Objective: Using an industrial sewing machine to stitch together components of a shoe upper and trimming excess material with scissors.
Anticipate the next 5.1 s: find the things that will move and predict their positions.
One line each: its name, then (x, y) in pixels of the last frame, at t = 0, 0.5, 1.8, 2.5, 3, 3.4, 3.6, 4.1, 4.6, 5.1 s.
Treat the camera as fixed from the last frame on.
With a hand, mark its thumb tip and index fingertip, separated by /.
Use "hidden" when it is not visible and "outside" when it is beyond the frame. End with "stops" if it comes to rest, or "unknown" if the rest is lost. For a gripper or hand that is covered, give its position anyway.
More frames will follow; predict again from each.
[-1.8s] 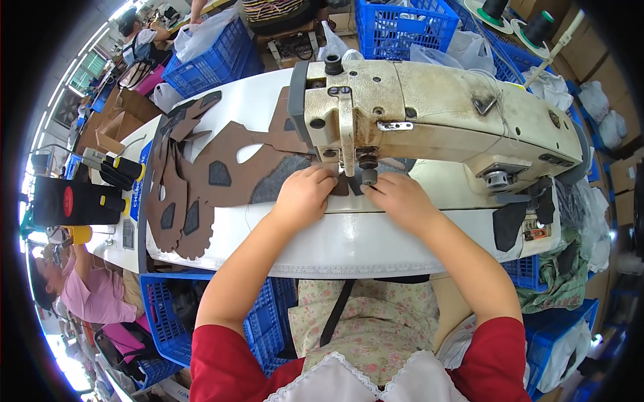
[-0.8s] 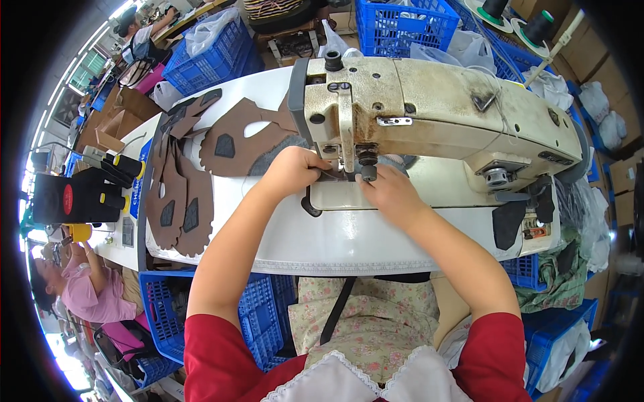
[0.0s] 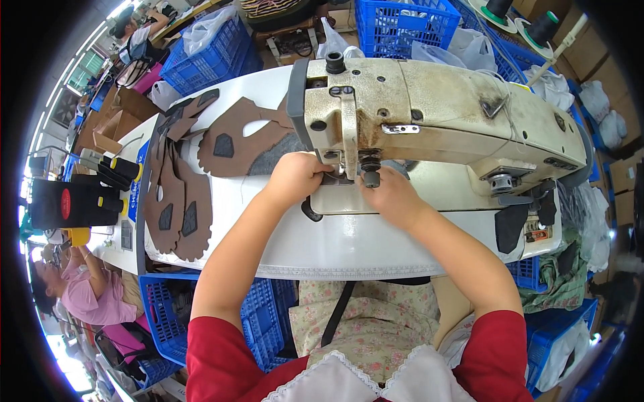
brown and black shoe upper: (278, 139) (279, 138) (278, 140) (276, 139) (276, 137) (270, 139) (266, 140) (268, 139) (268, 137) (263, 138)
right hand: (370, 197)/(372, 193) (376, 190)/(358, 177) (361, 184)/(360, 177) (361, 179)/(362, 175) (354, 175)/(359, 173) (362, 182)/(365, 184) (359, 181)/(365, 184) (358, 181)/(367, 186) (362, 178)/(366, 179) (585, 155)/(595, 148)

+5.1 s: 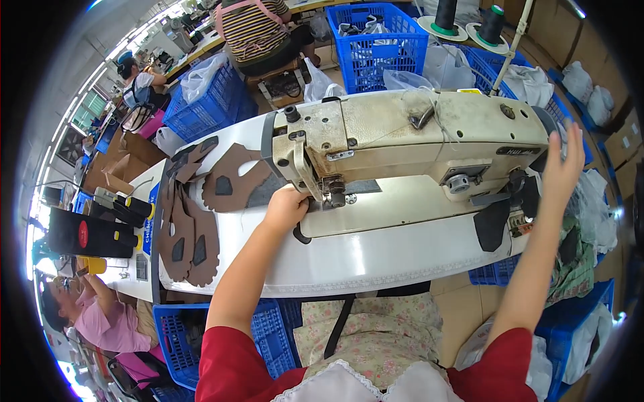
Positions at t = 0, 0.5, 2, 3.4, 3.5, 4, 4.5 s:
brown and black shoe upper: (259, 177) (260, 173) (260, 165) (259, 150) stops
orange thread snips: (522, 228) (522, 228) (487, 261) (304, 249) (302, 248) (310, 194) (312, 192)
left hand: (303, 202)/(314, 193) (304, 202)/(316, 192) (298, 193)/(304, 178) (291, 168)/(297, 151) (289, 167)/(294, 149) stops
right hand: (549, 136)/(559, 125) (553, 164)/(557, 157) (501, 252)/(496, 240) (301, 249)/(304, 231) (292, 252)/(298, 238) (314, 180)/(305, 186) (315, 175)/(307, 180)

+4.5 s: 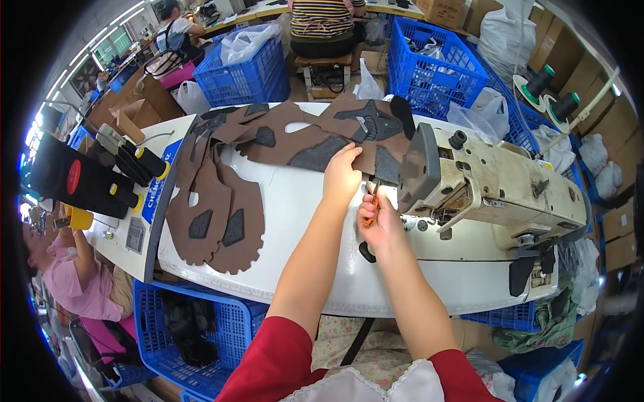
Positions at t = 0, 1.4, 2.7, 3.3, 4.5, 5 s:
brown and black shoe upper: (322, 136) (248, 219) (376, 381) (373, 362) (391, 380) (412, 389)
orange thread snips: (372, 204) (432, 351) (491, 314) hidden (473, 273) (473, 273)
left hand: (352, 169)/(358, 149) (149, 108)/(169, 118) (391, 377)/(393, 368) (385, 332)/(384, 330) (415, 367)/(400, 360) (407, 394)/(401, 388)
right hand: (380, 187)/(371, 190) (422, 362)/(412, 348) (460, 320)/(469, 287) (461, 258)/(469, 243) (425, 373)/(442, 354) (416, 399)/(434, 392)

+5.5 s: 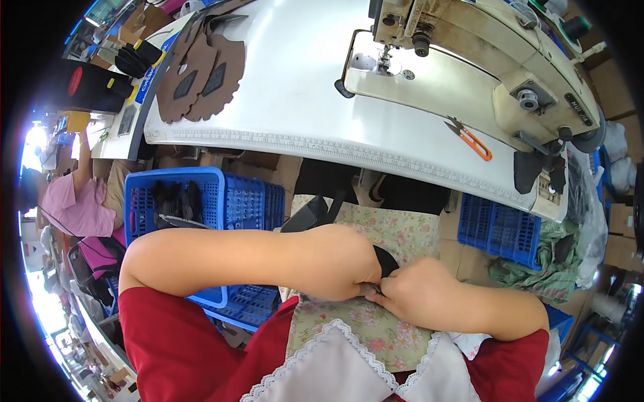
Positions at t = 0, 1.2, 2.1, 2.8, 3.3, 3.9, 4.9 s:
brown and black shoe upper: (382, 263) (350, 235) (343, 232) (345, 231) (330, 227) (336, 208) (342, 214)
orange thread snips: (469, 139) (469, 139) (469, 139) (469, 139) (466, 135) (444, 204) (443, 212)
left hand: (361, 288)/(358, 282) (358, 220)/(353, 218) (342, 231)/(354, 232) (350, 230)/(356, 231) (354, 213)/(335, 211) (329, 200)/(320, 197) (332, 214)/(329, 208)
right hand: (372, 299)/(398, 295) (436, 256)/(418, 220) (420, 198)/(422, 204) (422, 197)/(425, 205) (469, 142)/(474, 134) (434, 216)/(441, 192) (425, 218)/(439, 203)

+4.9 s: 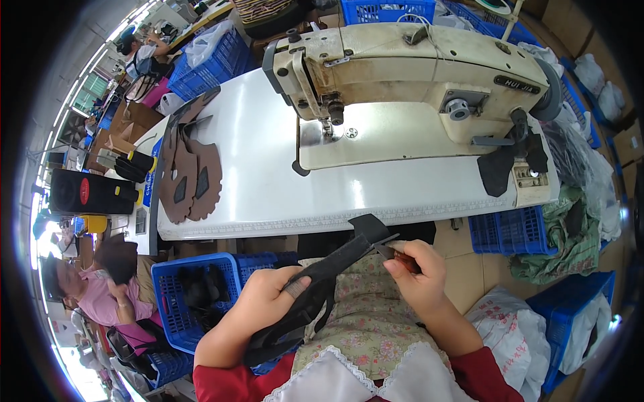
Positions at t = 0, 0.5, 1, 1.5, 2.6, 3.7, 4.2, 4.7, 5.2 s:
brown and black shoe upper: (317, 278) (343, 287) (345, 286) (248, 258) (181, 235) (182, 232) (168, 246) outside hidden
orange thread snips: (396, 256) (426, 286) (410, 293) (469, 268) (277, 298) (282, 301) (301, 336) (307, 304) (336, 284)
left hand: (307, 281)/(307, 275) (303, 306)/(314, 291) (306, 307)/(318, 291) (211, 257)/(211, 248) (108, 215)/(116, 192) (117, 219)/(122, 198) (120, 248)/(122, 230) outside (185, 261)/(165, 262)
right hand: (382, 266)/(394, 249) (448, 284)/(443, 267) (439, 299)/(430, 283) (451, 277)/(474, 231) (282, 300)/(267, 288) (303, 306)/(279, 297) (311, 337)/(289, 329) (307, 312)/(291, 291) (336, 290)/(328, 267)

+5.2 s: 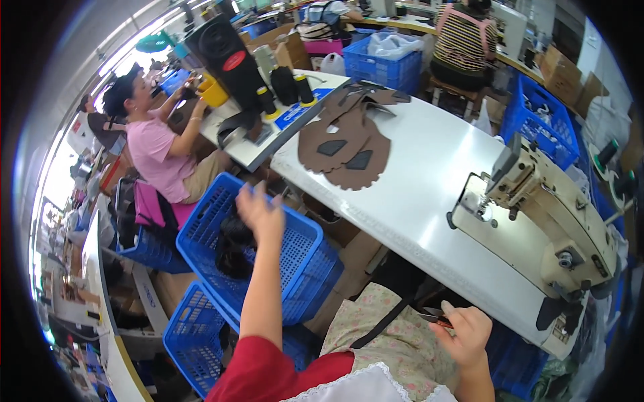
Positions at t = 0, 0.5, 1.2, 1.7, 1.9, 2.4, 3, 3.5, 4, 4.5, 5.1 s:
orange thread snips: (439, 321) (471, 334) (555, 331) stops
brown and black shoe upper: (342, 121) (343, 125) (404, 184) (404, 184) (406, 188) (409, 190) (411, 194) (407, 193) (430, 211) (425, 240) (446, 265)
black fabric patch: (549, 313) (549, 313) (549, 313) (549, 313) (549, 306) (553, 310) (549, 311) (565, 315) (423, 284) (434, 306) (492, 305)
left hand: (277, 203)/(258, 188) (353, 132)/(330, 117) (367, 236)/(345, 208) (374, 256)/(355, 229) (377, 258)/(357, 231) (382, 265)/(363, 236) (387, 274)/(372, 246) (386, 275)/(370, 248) (410, 284)/(410, 273) (422, 300)/(428, 290) (484, 298)/(494, 296)
right hand: (431, 325)/(446, 305) (459, 340)/(477, 324) (552, 340)/(558, 328) (538, 314)/(556, 316) (529, 308)/(551, 314) (539, 314)/(555, 318) (540, 314)/(550, 319) (545, 325)/(552, 329) (415, 317)/(426, 301) (473, 288)/(472, 275) (489, 271)/(500, 258)

